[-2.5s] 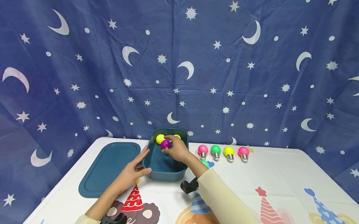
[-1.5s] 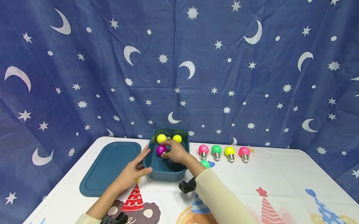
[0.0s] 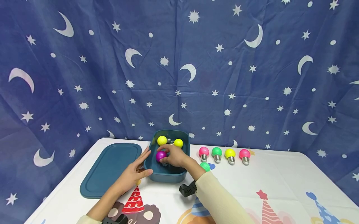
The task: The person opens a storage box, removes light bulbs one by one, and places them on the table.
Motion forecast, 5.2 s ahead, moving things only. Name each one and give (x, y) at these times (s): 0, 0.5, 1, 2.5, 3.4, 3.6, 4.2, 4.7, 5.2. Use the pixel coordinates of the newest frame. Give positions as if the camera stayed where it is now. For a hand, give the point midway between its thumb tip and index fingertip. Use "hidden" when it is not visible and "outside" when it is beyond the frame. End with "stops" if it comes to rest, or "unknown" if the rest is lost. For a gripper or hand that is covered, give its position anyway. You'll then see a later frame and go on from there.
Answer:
purple light bulb: (162, 157) (165, 150) (177, 148) (218, 165) (220, 171) stops
right hand: (158, 155) (161, 149) (174, 146) (215, 162) (217, 168) (217, 169) (217, 168) (218, 167) (220, 165)

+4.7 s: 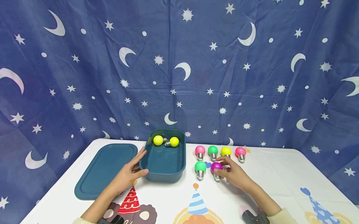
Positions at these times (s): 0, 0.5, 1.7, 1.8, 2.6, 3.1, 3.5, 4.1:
right hand: (214, 165) (216, 164) (218, 155) (215, 153) (184, 138) (172, 137) (169, 136) (169, 136)

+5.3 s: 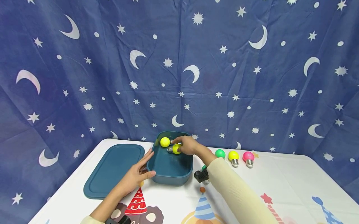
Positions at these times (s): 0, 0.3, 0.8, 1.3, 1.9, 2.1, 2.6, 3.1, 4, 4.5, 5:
yellow light bulb: (176, 149) (174, 151) (172, 155) (171, 158) (168, 161) (168, 162) (171, 154) (186, 148) (219, 151) (235, 158) (241, 172)
right hand: (174, 147) (174, 151) (172, 155) (170, 158) (167, 162) (165, 162) (168, 154) (182, 149) (216, 149) (233, 156) (237, 168)

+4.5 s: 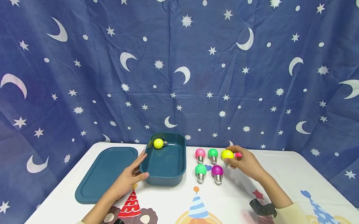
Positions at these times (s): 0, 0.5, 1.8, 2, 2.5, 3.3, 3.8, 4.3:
yellow light bulb: (227, 157) (233, 170) (232, 174) stops
right hand: (225, 155) (229, 167) (229, 172) stops

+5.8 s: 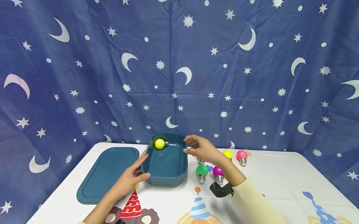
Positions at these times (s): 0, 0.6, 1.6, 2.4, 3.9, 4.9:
yellow light bulb: (160, 144) (160, 144) (160, 144) (160, 147) (161, 155) (170, 152)
right hand: (183, 146) (161, 146) (158, 146) (158, 146) (156, 156) (166, 150)

